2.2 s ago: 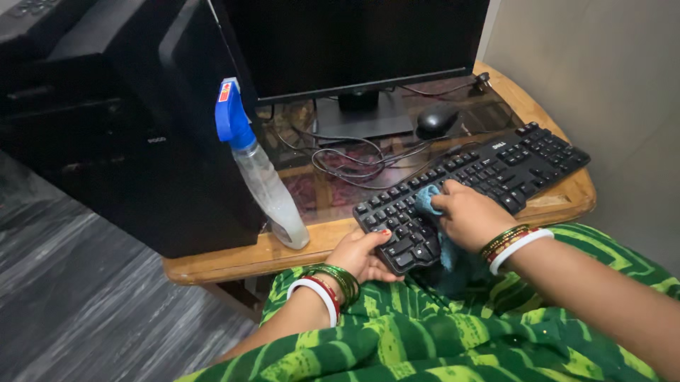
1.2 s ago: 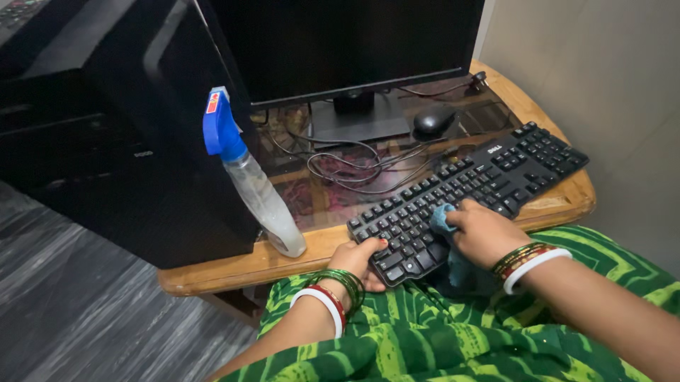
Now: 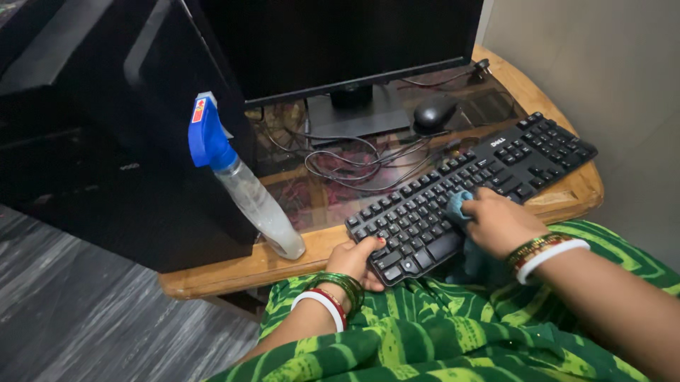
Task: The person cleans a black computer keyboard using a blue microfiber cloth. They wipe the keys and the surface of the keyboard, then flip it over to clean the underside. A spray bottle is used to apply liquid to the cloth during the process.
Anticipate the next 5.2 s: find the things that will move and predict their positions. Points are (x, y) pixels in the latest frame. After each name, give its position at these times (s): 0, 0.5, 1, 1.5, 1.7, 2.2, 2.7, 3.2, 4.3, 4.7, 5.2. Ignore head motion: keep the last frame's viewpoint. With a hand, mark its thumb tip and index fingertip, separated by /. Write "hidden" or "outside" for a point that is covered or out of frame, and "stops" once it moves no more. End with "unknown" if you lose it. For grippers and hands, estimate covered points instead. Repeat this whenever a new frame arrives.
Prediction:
blue microfiber cloth: (470, 233) (468, 227) (472, 219) (482, 216) (487, 222) (489, 215) (504, 218) (499, 205) (505, 202) (522, 214) (520, 206)
left hand: (380, 240)/(383, 248) (379, 241)/(382, 247) (380, 243)/(381, 251) (379, 241)/(381, 248) (378, 240)/(382, 250) (379, 239)/(383, 249) (376, 238)/(379, 241) (357, 234)/(357, 242) stops
right hand: (472, 228)/(463, 213) (476, 229)/(467, 217) (483, 224)/(468, 207) (489, 218)/(477, 204) (494, 224)/(484, 206) (499, 214)/(486, 199) (516, 212)/(516, 197) (508, 217)/(499, 198) (517, 202)/(500, 186) (534, 218)/(520, 193) (523, 217)/(521, 195)

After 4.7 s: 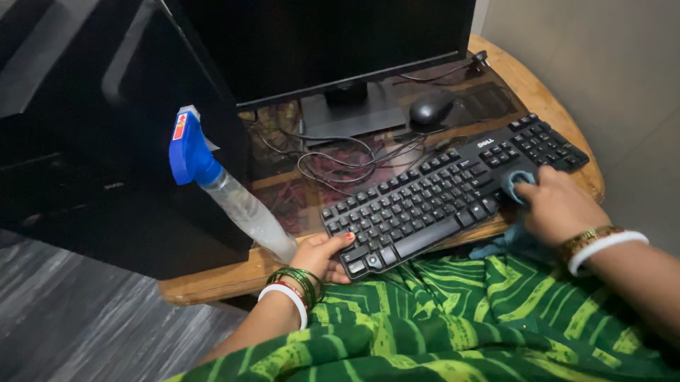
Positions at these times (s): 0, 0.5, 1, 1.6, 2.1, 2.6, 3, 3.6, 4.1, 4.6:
blue microfiber cloth: (516, 212) (514, 204) (518, 210) (537, 209) (535, 213) (535, 213) (527, 216) (514, 209) (514, 212) (519, 223)
right hand: (529, 216)/(515, 191) (518, 215)/(516, 193) (532, 194)/(514, 181) (551, 185)/(535, 167) (556, 206)/(541, 178) (559, 197)/(537, 177) (545, 200)/(530, 184) (523, 211)/(514, 188) (525, 228)/(525, 210) (528, 227)/(527, 208)

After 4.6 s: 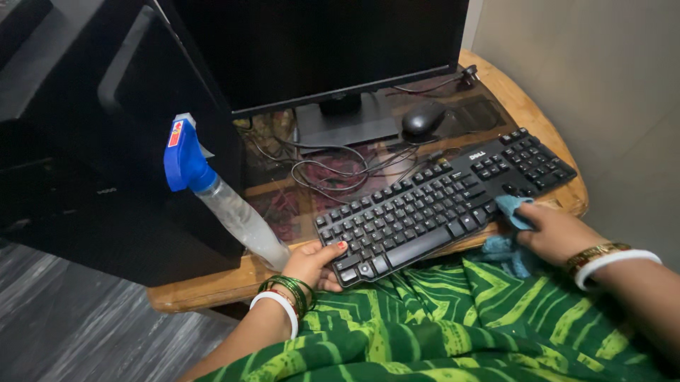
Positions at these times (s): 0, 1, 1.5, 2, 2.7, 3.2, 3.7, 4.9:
black Dell keyboard: (446, 207) (440, 200) (433, 201) stops
blue microfiber cloth: (510, 232) (495, 216) (495, 215) (497, 216) (505, 214) (503, 213) (512, 206) (513, 204)
right hand: (519, 237)/(517, 218) (486, 184)/(465, 168) (505, 196)/(486, 179) (497, 189)/(478, 173) (506, 182)/(488, 163) (498, 182)/(484, 162) (513, 169)/(499, 151) (510, 166)/(492, 147)

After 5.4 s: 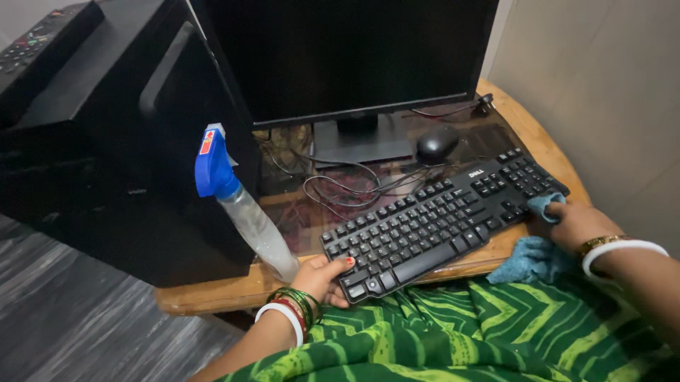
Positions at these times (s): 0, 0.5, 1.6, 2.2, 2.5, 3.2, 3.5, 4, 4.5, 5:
black Dell keyboard: (446, 226) (447, 226) (449, 228) (446, 226) (447, 229) (446, 225) (419, 245) (386, 287) (385, 276) (391, 278)
blue microfiber cloth: (534, 245) (530, 253) (501, 263) (450, 276) (405, 301) (510, 263) (541, 252) (516, 258) (514, 265) (513, 257)
left hand: (348, 262)/(349, 267) (349, 262)/(351, 269) (351, 264)/(351, 268) (349, 263)/(349, 270) (350, 265)/(350, 273) (347, 268)/(343, 251) (309, 301)/(310, 280) (260, 324)/(266, 324) (408, 282)/(372, 235) (428, 285)/(399, 224)
right hand: (541, 226)/(544, 213) (552, 240)/(543, 219) (523, 275)/(507, 247) (469, 304)/(452, 276) (433, 333)/(414, 308) (531, 250)/(540, 226) (571, 236)/(586, 220) (530, 244)/(531, 220) (535, 256)/(528, 233) (535, 246)/(509, 224)

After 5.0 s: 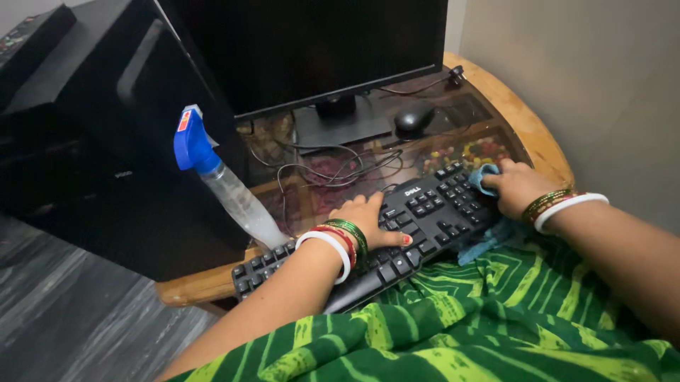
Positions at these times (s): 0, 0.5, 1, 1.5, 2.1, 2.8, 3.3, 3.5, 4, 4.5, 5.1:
blue microfiber cloth: (490, 218) (497, 222) (499, 219) (495, 218) (489, 216) (483, 208) (472, 196) (476, 198) (463, 189) (466, 183) (449, 186)
right hand: (508, 204)/(483, 187) (523, 207)/(509, 194) (525, 203)/(500, 191) (521, 223)/(497, 204) (510, 229)/(489, 211) (504, 214)/(479, 198) (491, 208)/(468, 191) (496, 210)/(474, 192) (484, 203)/(462, 190) (476, 187)/(456, 172) (455, 191)/(441, 180)

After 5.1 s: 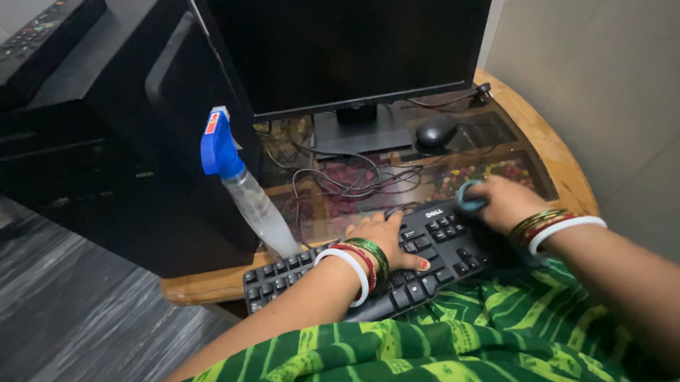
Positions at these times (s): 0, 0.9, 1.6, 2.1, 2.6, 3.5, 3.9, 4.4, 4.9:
blue microfiber cloth: (475, 204) (501, 205) (503, 210) (482, 213) (485, 224) (491, 251) (502, 273) (546, 226) (441, 224)
right hand: (481, 210)/(466, 197) (513, 214)/(492, 190) (515, 221)/(497, 201) (488, 228)/(478, 208) (489, 227)/(474, 214) (506, 186)/(496, 192) (513, 246)/(528, 244) (598, 133)/(562, 143) (437, 248)/(439, 231)

